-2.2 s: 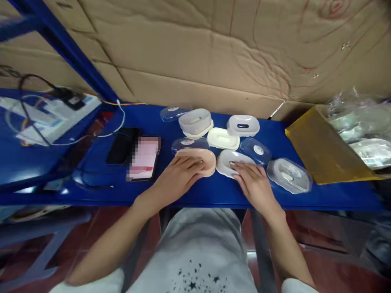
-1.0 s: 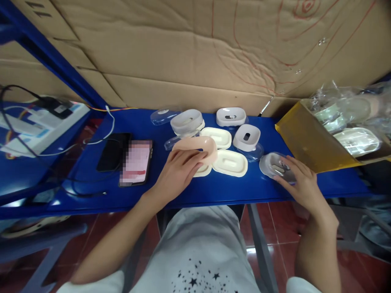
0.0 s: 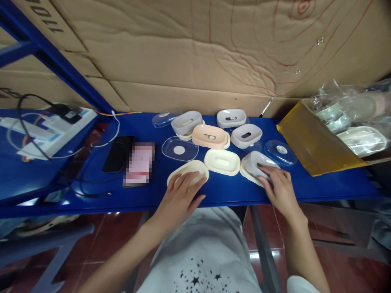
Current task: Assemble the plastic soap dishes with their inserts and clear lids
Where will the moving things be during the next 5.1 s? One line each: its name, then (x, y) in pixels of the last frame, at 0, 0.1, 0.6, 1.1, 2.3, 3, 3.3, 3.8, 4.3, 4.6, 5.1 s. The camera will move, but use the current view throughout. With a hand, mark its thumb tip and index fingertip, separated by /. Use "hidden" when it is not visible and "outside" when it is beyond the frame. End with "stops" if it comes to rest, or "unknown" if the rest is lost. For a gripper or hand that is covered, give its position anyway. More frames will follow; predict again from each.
pink soap dish insert: (210, 136) (210, 136) (210, 136) (210, 136) (217, 156) (224, 174) (219, 170) (213, 166) (209, 163) stops
grey soap dish insert: (260, 167) (260, 160) (263, 150) (275, 143) stops
cream soap dish base: (188, 174) (185, 177) (186, 167) (188, 177) (171, 167) stops
cream soap dish base: (222, 162) (222, 162) (222, 162) (222, 162) (222, 162) (213, 181) (213, 171) (208, 167) hidden hidden hidden
clear lid with sticker: (180, 150) (180, 150) (180, 150) (180, 150) (180, 150) (180, 150) (180, 150) (176, 144) (207, 163) (211, 165) (203, 157)
left hand: (201, 193)/(207, 179) (192, 194)/(203, 184) (186, 182)/(195, 174) (188, 191)/(191, 187) (206, 187)/(210, 180) (196, 170)/(201, 161) (181, 154)/(185, 148) (184, 149)/(187, 152) (213, 179)/(216, 179) (204, 184)/(203, 173) (195, 177)/(194, 161)
right hand: (261, 179)/(258, 169) (262, 172)/(260, 163) (265, 172)/(262, 161) (272, 154)/(273, 143) (221, 174)/(218, 165) (225, 191)/(223, 180) (225, 188)/(217, 178) (226, 182)/(221, 167) (227, 175)/(224, 157) (238, 167)/(224, 159) (229, 171)/(221, 156)

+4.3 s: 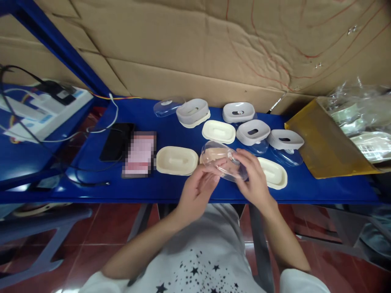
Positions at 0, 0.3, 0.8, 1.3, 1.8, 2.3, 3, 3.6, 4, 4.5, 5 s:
cream soap dish base: (177, 160) (177, 160) (177, 160) (177, 160) (177, 160) (177, 160) (177, 160) (177, 160) (177, 160) (177, 160) (177, 170)
clear lid with sticker: (222, 161) (223, 163) (217, 155) (216, 155) (215, 153) (217, 157) (216, 158) (219, 159) (220, 159) (221, 158) (225, 152)
left hand: (220, 177)/(223, 177) (208, 180)/(208, 169) (198, 172)/(198, 155) (149, 174)/(137, 156) (208, 175)/(202, 151) (208, 168)/(207, 157) (209, 172)/(208, 160) (207, 173)/(211, 161) (208, 174)/(213, 164) (206, 173)/(210, 161) (189, 187)/(197, 176)
right hand: (233, 172)/(233, 154) (244, 164)/(230, 155) (234, 168)/(227, 152) (231, 171)/(226, 154) (228, 169)/(226, 150) (229, 171)/(226, 157) (231, 174)/(220, 163) (228, 176)/(219, 166) (226, 175)/(218, 164) (226, 174)/(219, 161) (232, 169)/(228, 154)

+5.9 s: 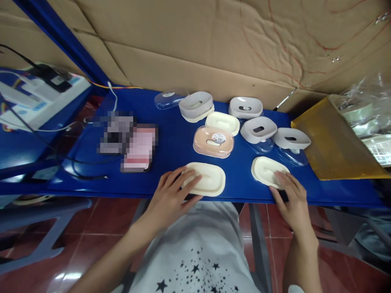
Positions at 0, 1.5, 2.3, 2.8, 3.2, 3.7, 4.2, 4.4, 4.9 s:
grey soap dish insert: (258, 129) (209, 177) (210, 181) (212, 180) (207, 187) (202, 177) (188, 152) stops
grey soap dish insert: (291, 138) (291, 138) (291, 138) (291, 138) (291, 138) (291, 138) (291, 138) (291, 138) (284, 135)
cream soap dish base: (203, 179) (209, 178) (210, 181) (213, 181) hidden hidden hidden hidden hidden
cream soap dish base: (271, 173) (253, 168) (253, 168) (253, 168) (253, 168) (253, 168) (253, 168) (251, 170) (227, 176)
clear lid with sticker: (261, 145) (261, 145) (261, 145) (260, 134) (206, 184) (202, 174) (189, 149) stops
clear lid with sticker: (293, 155) (293, 155) (293, 155) (293, 155) (293, 155) (293, 155) (279, 156) (274, 156) (275, 155)
left hand: (197, 192)/(201, 178) (202, 196)/(203, 172) (204, 200)/(208, 180) (203, 197)/(207, 176) (202, 201)/(197, 166) (197, 191)/(196, 169) (202, 189)/(216, 181) (239, 195)/(252, 183) (219, 191)/(222, 188)
right hand: (273, 188)/(275, 175) (212, 197)/(196, 189) (223, 195)/(209, 186) (253, 148)/(260, 123) (210, 203)/(201, 178) (233, 189)/(231, 162) (279, 176)/(276, 166) (275, 170)/(271, 159) (283, 155)/(284, 141)

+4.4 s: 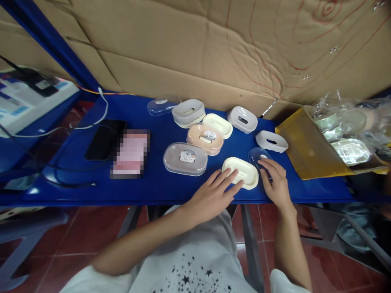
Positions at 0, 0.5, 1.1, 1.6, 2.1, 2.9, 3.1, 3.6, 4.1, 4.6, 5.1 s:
grey soap dish insert: (272, 141) (268, 139) (244, 160) (215, 177) (219, 181) (209, 183) (208, 182) (214, 180) (270, 156) stops
grey soap dish insert: (243, 119) (243, 119) (243, 119) (243, 119) (243, 119) (243, 119) (243, 119) (243, 119) (243, 119) (243, 119) (241, 132)
cream soap dish base: (240, 173) (218, 179) (218, 179) (220, 178) (222, 182) hidden hidden hidden hidden hidden hidden
cream soap dish base: (218, 125) (218, 125) (218, 125) (218, 125) (218, 125) (218, 125) (218, 125) (218, 125) (218, 125) (235, 144) (234, 146)
clear lid with sticker: (261, 159) (262, 158) (262, 158) (262, 158) (254, 178) (216, 182) (214, 180) (218, 178) (270, 153) stops
left hand: (230, 197)/(241, 184) (211, 194)/(214, 191) (213, 193)/(213, 191) (211, 192)/(216, 179) (217, 197)/(216, 183) (214, 197)/(208, 165) (214, 195)/(211, 165) (214, 193)/(213, 167) (212, 192)/(216, 175) (212, 192)/(215, 178) (212, 193)/(216, 183)
right hand: (262, 171)/(258, 161) (268, 158)/(269, 145) (253, 170)/(244, 164) (218, 199)/(207, 187) (249, 189)/(254, 169) (216, 200)/(216, 176) (215, 195)/(216, 174) (224, 192)/(225, 173) (234, 144)/(230, 130) (243, 142)/(237, 138) (243, 137)/(239, 130)

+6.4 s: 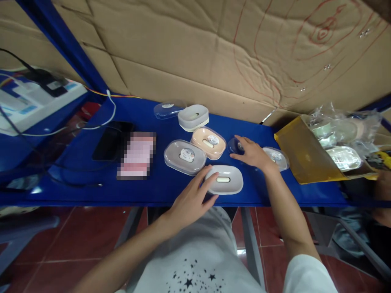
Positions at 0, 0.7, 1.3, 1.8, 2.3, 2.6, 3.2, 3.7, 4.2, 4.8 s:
grey soap dish insert: (223, 179) (222, 183) (253, 130) stops
grey soap dish insert: (193, 116) (193, 116) (193, 116) (223, 123) (222, 183) (223, 185) (224, 179) (228, 172) (227, 178) (225, 180)
cream soap dish base: (195, 127) (195, 127) (195, 127) (195, 127) (195, 127) (213, 124) (224, 181) (228, 174) (227, 178) (225, 180)
clear lid with sticker: (239, 146) (222, 180) (253, 128) stops
left hand: (215, 193)/(220, 173) (215, 195)/(215, 167) (212, 194)/(219, 179) (213, 195)/(220, 182) (217, 195)/(221, 187) (217, 199)/(219, 191) (216, 196)/(219, 189) (224, 187)/(227, 180) (219, 194)/(224, 187) (217, 199)/(223, 190)
right hand: (232, 155)/(236, 136) (217, 198)/(212, 173) (221, 124)/(212, 111) (225, 132)/(227, 127) (232, 169)/(224, 166) (221, 140)/(218, 136) (244, 192)/(242, 178) (241, 187)/(236, 175) (243, 187)/(236, 177) (182, 118)/(177, 110)

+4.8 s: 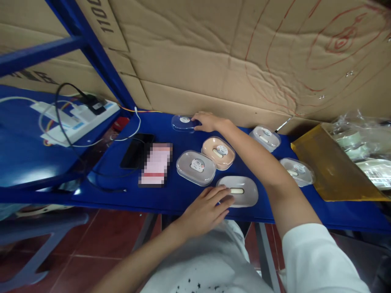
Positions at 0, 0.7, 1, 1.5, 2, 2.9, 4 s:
clear lid with sticker: (186, 123) (237, 141) (239, 142) (238, 186) (237, 189) (238, 191) (245, 189)
left hand: (229, 211)/(235, 201) (229, 209)/(235, 200) (229, 209)/(235, 199) (226, 203)/(230, 186) (228, 205)/(229, 186) (228, 206)/(228, 189) (217, 200)/(223, 192)
right hand: (195, 129)/(191, 121) (240, 157)/(245, 148) (242, 153)/(240, 141) (259, 202)/(251, 185) (245, 209)/(245, 194) (249, 212)/(242, 200) (250, 206)/(248, 189)

